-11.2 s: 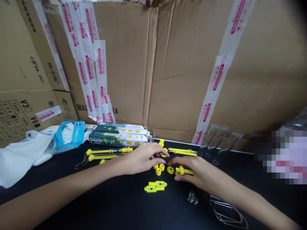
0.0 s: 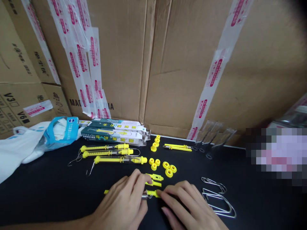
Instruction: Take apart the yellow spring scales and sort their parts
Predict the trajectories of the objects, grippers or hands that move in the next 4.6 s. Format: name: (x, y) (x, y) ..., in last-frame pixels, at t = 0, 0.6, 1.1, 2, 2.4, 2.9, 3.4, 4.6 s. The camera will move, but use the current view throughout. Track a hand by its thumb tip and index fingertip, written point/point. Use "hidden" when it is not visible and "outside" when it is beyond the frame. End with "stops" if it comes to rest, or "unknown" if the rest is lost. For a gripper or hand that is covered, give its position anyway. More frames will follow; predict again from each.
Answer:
yellow spring scale with clear tube: (120, 160) (120, 160) (120, 160) (120, 160) (120, 160) (119, 163) (121, 166) (130, 176)
yellow plunger rod with spring: (129, 194) (138, 192) (169, 201) (191, 157) (183, 156) (182, 153) stops
small yellow cap nut: (145, 160) (145, 160) (145, 160) (145, 160) (145, 160) (144, 165) (148, 166) (160, 180)
bunch of small metal springs: hidden hidden hidden (186, 190) (186, 190) (186, 190) (186, 189) (185, 174)
left hand: (138, 193)/(151, 182) (146, 193)/(159, 194) (154, 206)/(158, 202) (125, 174)/(133, 177) (128, 167)/(128, 155) (126, 166)/(127, 156) (125, 167)/(128, 160) (131, 179)/(137, 170)
right hand: (169, 205)/(158, 194) (169, 207)/(160, 193) (186, 197)/(174, 189) (189, 158)/(188, 158) (188, 156)/(185, 151) (182, 182)/(175, 177) (185, 189)/(178, 180) (186, 173)/(180, 172)

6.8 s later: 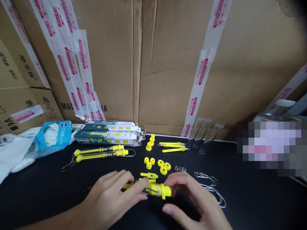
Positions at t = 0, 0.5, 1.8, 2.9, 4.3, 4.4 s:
left hand: (146, 193)/(148, 183) (147, 197)/(147, 184) (144, 193)/(148, 184) (144, 193)/(149, 182) (143, 190)/(147, 182) (142, 189)/(146, 181)
right hand: (165, 201)/(168, 191) (169, 198)/(177, 208) (170, 194)/(175, 203) (170, 197)/(170, 199) (166, 192)/(165, 193) (165, 192)/(166, 194)

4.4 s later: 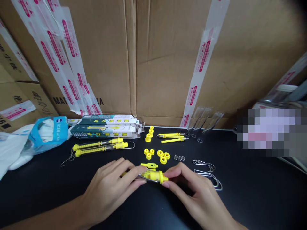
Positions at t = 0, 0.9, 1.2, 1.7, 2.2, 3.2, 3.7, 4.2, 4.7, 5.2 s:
yellow spring scale with clear tube: (135, 175) (135, 178) (135, 177) (135, 177) (135, 178) (135, 178) (135, 178) (133, 176) (136, 181) (132, 175)
small yellow cap nut: (166, 178) (165, 180) (165, 179) (166, 179) (166, 179) (167, 180) (165, 179) (171, 171) (156, 161) (153, 157)
left hand: (142, 179)/(146, 172) (143, 182)/(145, 174) (143, 182)/(145, 175) (143, 182)/(145, 173) (143, 182)/(146, 174) (145, 185)/(145, 175) (143, 183)/(145, 175) (144, 181)/(145, 172) (146, 187)/(147, 178) (142, 178)/(143, 170)
right hand: (164, 181)/(165, 182) (168, 183)/(170, 180) (167, 182)/(162, 173) (165, 182)/(162, 175) (166, 183)/(164, 176) (167, 184)/(167, 181) (167, 183)/(169, 184) (173, 175)/(172, 166) (162, 163)/(154, 158) (173, 166)/(155, 164)

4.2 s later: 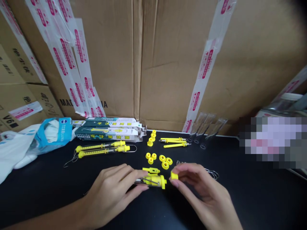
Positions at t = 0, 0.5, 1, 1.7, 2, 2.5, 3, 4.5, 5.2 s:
yellow spring scale with clear tube: (135, 180) (138, 186) (135, 179) (138, 180) (137, 181) (134, 175) (136, 177) (131, 177) (132, 176)
small yellow cap nut: (174, 176) (159, 165) (156, 162) stops
left hand: (146, 185)/(147, 177) (148, 192)/(149, 183) (145, 183)/(146, 174) (144, 184)/(147, 168) (146, 183)/(143, 177) (131, 174)/(139, 172) (144, 180)/(142, 169) (143, 179)/(145, 167) (133, 180)/(143, 172)
right hand: (176, 180)/(176, 172) (165, 168)/(156, 162) (176, 172)/(158, 168) (173, 180)/(162, 185) (170, 179)/(172, 184) (167, 178)/(168, 171) (161, 182)/(165, 179) (161, 188)/(163, 183) (163, 180)/(164, 174)

